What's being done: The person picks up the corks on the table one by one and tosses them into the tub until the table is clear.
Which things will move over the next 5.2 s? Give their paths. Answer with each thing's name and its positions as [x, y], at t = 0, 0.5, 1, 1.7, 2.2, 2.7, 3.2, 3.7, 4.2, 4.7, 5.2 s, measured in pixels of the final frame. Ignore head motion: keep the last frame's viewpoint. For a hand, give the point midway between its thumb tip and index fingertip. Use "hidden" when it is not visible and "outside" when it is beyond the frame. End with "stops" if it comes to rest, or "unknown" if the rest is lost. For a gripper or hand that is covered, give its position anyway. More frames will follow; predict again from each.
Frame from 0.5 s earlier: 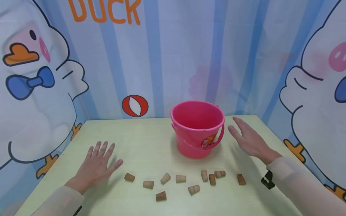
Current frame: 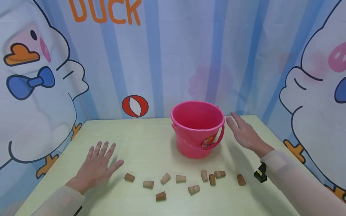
pink plastic bucket: [197, 130] [197, 130] [197, 130] [196, 130] [193, 130] [188, 132] [185, 134] stops
right hand: [224, 114] [221, 110] [216, 111] [214, 114] [212, 114] [207, 115] [203, 116] stops

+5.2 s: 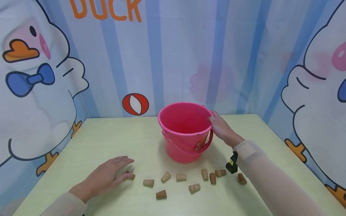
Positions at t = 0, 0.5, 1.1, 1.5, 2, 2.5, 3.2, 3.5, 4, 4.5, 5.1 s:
brown cork: [131, 176] [131, 176] [130, 176] [131, 175] [134, 169] [137, 162] [143, 153] [146, 148] [151, 142] [157, 134] [164, 127]
left hand: [137, 163] [136, 168] [135, 172] [135, 171] [139, 167] [141, 161] [147, 153] [149, 149] [154, 143] [159, 135] [166, 129]

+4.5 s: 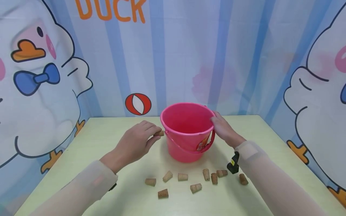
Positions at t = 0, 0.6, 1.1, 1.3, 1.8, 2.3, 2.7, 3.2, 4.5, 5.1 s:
brown cork: [159, 133] [166, 127] [173, 125] [177, 125] [181, 124] hidden hidden hidden hidden hidden
left hand: [161, 135] [168, 129] [174, 127] [177, 127] [180, 126] [182, 123] [178, 124] [172, 126] [162, 136] [159, 144]

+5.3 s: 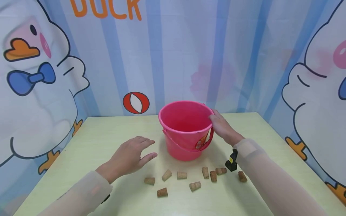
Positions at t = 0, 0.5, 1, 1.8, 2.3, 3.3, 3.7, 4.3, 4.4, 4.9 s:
tan cork: [150, 181] [150, 181] [150, 181] [150, 180] [151, 180] [152, 175] [155, 170] [159, 163] [159, 161] [163, 154]
left hand: [157, 147] [153, 160] [155, 168] [153, 176] [151, 177] [155, 173] [157, 169] [161, 162] [162, 161] [166, 154]

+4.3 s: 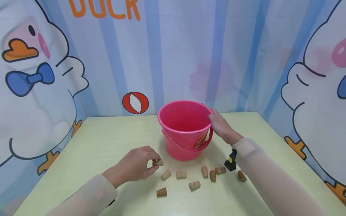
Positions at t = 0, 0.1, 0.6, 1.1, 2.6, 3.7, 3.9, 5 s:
tan cork: [158, 163] [158, 161] [163, 154] [167, 147] [180, 122] hidden hidden hidden
left hand: [160, 162] [161, 161] [165, 154] [170, 147] [179, 125] [183, 121] [183, 121] [175, 127]

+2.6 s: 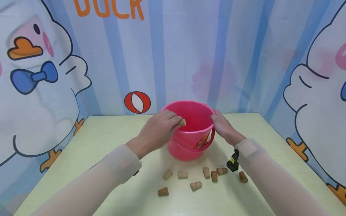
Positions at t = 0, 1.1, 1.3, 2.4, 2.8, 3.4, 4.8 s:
left hand: [181, 125] [186, 121] [185, 121] [178, 127] [174, 130] [171, 136] [169, 148]

